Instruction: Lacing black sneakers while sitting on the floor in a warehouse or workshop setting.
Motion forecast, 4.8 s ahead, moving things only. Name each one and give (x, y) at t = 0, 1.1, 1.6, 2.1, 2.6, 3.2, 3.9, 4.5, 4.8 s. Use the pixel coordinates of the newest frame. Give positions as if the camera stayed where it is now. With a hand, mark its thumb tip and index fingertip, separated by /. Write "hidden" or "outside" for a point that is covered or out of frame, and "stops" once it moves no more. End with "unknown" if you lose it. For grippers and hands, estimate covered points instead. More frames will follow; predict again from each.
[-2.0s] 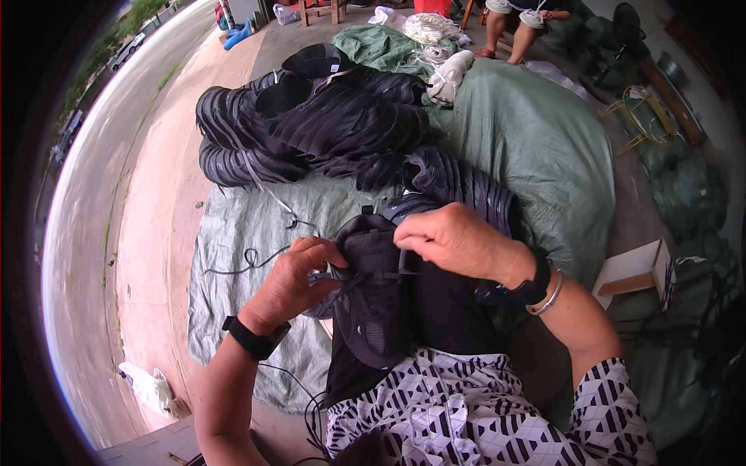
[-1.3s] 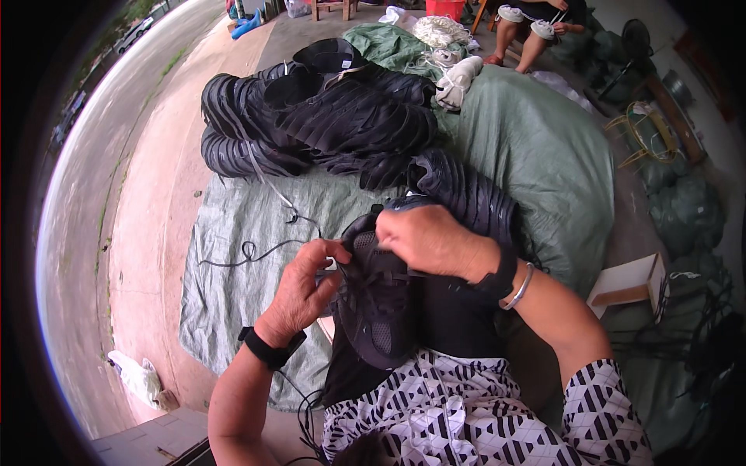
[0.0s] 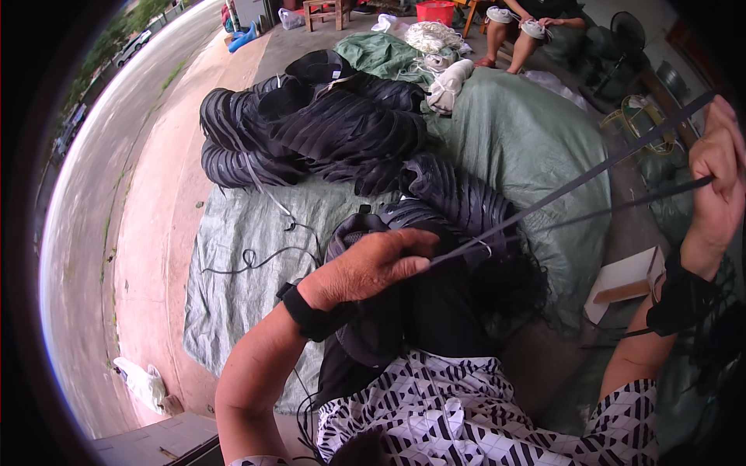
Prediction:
black sneaker upper: (368, 305) (361, 288) (369, 287) (364, 288) (366, 290) (367, 295) (371, 296) (375, 280) (368, 288)
black shoelace: (548, 207) (339, 278) (366, 272) (366, 275) (366, 271) (369, 279) (357, 271) (387, 243) (351, 259)
left hand: (420, 245)/(421, 236) (189, 249)/(198, 252) (332, 280)/(333, 290) (332, 273)/(337, 291) (337, 272)/(333, 262) (350, 281)/(345, 273) (336, 235)/(349, 232) (298, 207)/(312, 213) (235, 234)/(249, 233)
right hand: (720, 112)/(729, 134) (431, 240)/(424, 230) (401, 268)/(405, 269) (398, 270)/(405, 267) (403, 257)/(398, 253) (394, 272)/(394, 266) (354, 241)/(357, 260) (543, 128)/(518, 140) (454, 208)/(445, 214)

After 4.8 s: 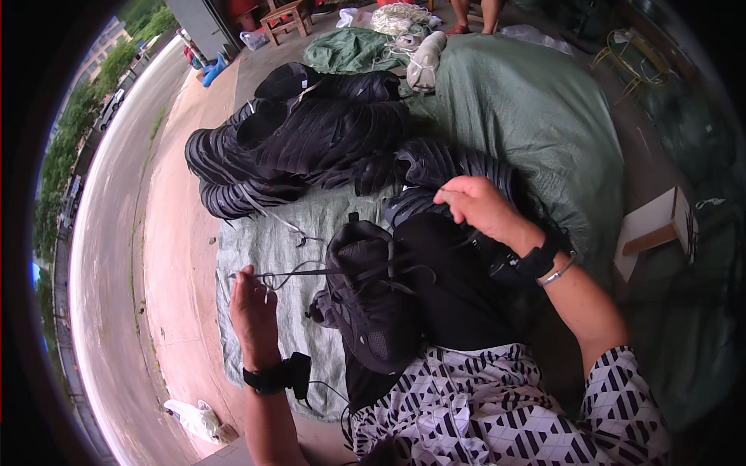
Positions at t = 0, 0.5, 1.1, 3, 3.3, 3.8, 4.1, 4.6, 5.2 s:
black shoelace: (350, 273) (367, 281) (366, 281) (358, 289) (363, 289) (375, 286) (373, 290) (372, 292) (385, 292)
left hand: (237, 273)/(250, 268) (246, 278)/(255, 272) (333, 286)/(336, 296) (345, 278)/(347, 287) (346, 274)/(343, 288) (331, 273)/(340, 289) (316, 281)/(328, 289) (315, 338)/(314, 337) (334, 333)/(324, 319)
right hand: (446, 195)/(439, 203) (406, 262)/(412, 259) (399, 260)/(399, 258) (367, 262)/(366, 256) (363, 269)/(357, 264) (431, 205)/(431, 200) (423, 238)/(423, 231) (428, 276)/(419, 271) (410, 282)/(405, 279)

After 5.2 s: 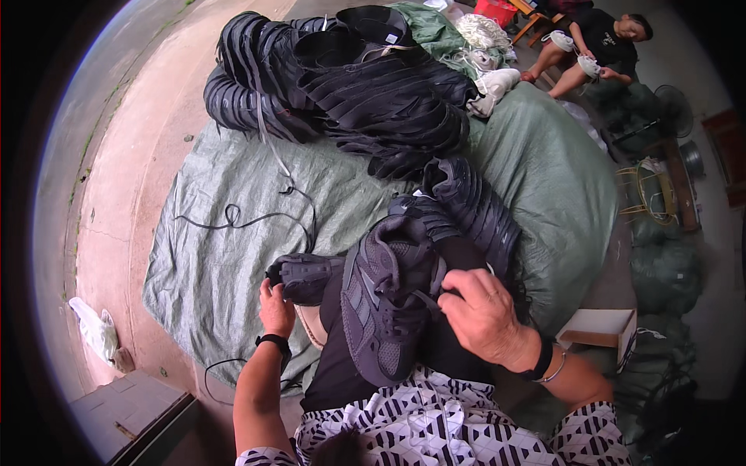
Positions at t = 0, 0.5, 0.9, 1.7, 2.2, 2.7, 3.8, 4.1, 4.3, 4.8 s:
black sneaker upper: (388, 301) (387, 300) (387, 298) (359, 282) (339, 282) (268, 315) stops
black sneaker upper: (305, 277) (299, 279) (273, 289) (260, 259) (177, 52) (490, 386) (610, 376) (608, 376) (601, 356) (594, 324)
black shoelace: (410, 303) (399, 300) (404, 294) (383, 296) (365, 315) hidden hidden hidden hidden hidden
left hand: (287, 303)/(281, 284) (291, 303)/(281, 293) (280, 306)/(275, 311) (208, 247)/(230, 229) (126, 234)/(166, 170) (285, 256)/(275, 254) (402, 290)/(390, 252) (404, 286)/(392, 250) (404, 286)/(388, 248) (412, 289)/(391, 247)
right hand: (451, 308)/(451, 305) (416, 298)/(419, 283) (424, 300)/(425, 292) (421, 232)/(420, 214) (375, 232)/(385, 224) (441, 262)/(439, 258) (423, 297)/(422, 263) (430, 301)/(429, 261) (498, 289)/(501, 275) (462, 351)/(462, 352)

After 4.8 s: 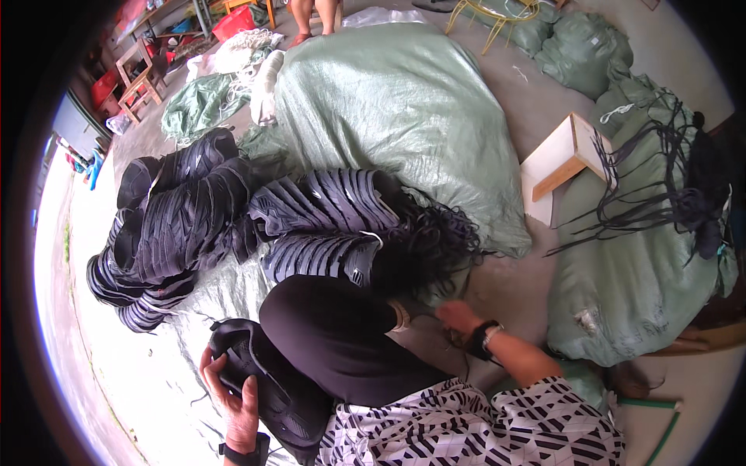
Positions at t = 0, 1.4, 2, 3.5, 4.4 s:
black sneaker upper: (273, 387) (256, 379) (224, 399) (250, 379) (256, 379)
black shoelace: (449, 332) (407, 242) (238, 395) (270, 363) (264, 360)
left hand: (253, 378)/(225, 358) (262, 372)/(230, 357) (247, 408)/(201, 370) (263, 403)/(229, 383) (285, 396)/(217, 370)
right hand: (439, 316)/(441, 315) (403, 241)/(406, 250) (238, 390)/(246, 396) (274, 366)/(272, 368) (249, 347)/(253, 344)

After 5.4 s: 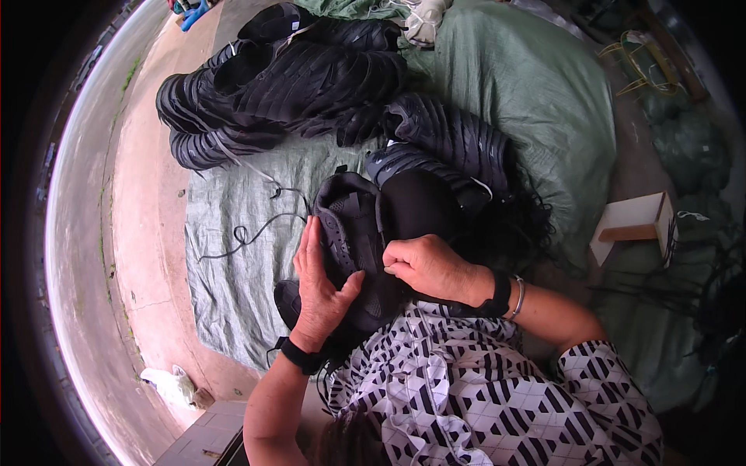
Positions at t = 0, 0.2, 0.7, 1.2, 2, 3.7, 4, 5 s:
black shoelace: (385, 268) (384, 273) (389, 268) (371, 273) (379, 275) (435, 269) (383, 275) (384, 262)
left hand: (357, 277)/(315, 220) (358, 277)/(316, 221) (363, 289)/(334, 243) (356, 289)/(359, 273) (241, 267)/(247, 274) (159, 314)/(159, 307) (241, 261)/(259, 272) (371, 264)/(371, 268)
right hand: (390, 265)/(393, 264) (388, 271)/(389, 271) (391, 268)/(396, 263) (379, 273)/(384, 267) (461, 278)/(461, 282) (699, 201)/(699, 193) (580, 181)/(574, 169) (395, 266)/(399, 264)

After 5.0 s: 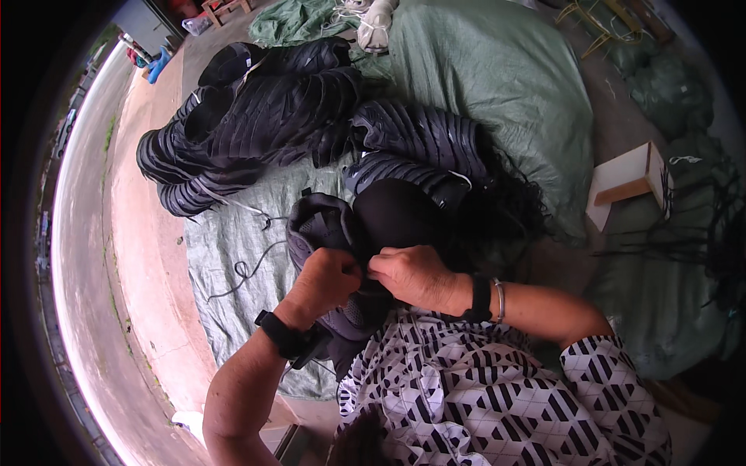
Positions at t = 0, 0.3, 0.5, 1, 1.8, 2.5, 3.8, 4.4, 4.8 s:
black sneaker upper: (335, 263) (332, 258) (335, 257) (330, 253) (319, 221) hidden (341, 265) (336, 263) (334, 259)
black shoelace: (365, 273) (368, 278) (369, 285) hidden hidden hidden (356, 290) (354, 290) (352, 279)
left hand: (353, 277)/(355, 280) (358, 279)/(351, 275) (362, 281)/(354, 278) (361, 285)/(355, 273) (351, 270)/(349, 266) (352, 270)/(338, 266) (323, 302)/(327, 301) (342, 301)/(339, 305) (341, 295)/(332, 299)
right hand: (375, 274)/(379, 272) (385, 282)/(384, 279) (377, 284)/(378, 287) (381, 286)/(370, 291) (378, 288)/(381, 269) (363, 282)/(350, 270) (371, 227)/(378, 242) (333, 254)/(335, 264) (341, 268)/(349, 289)

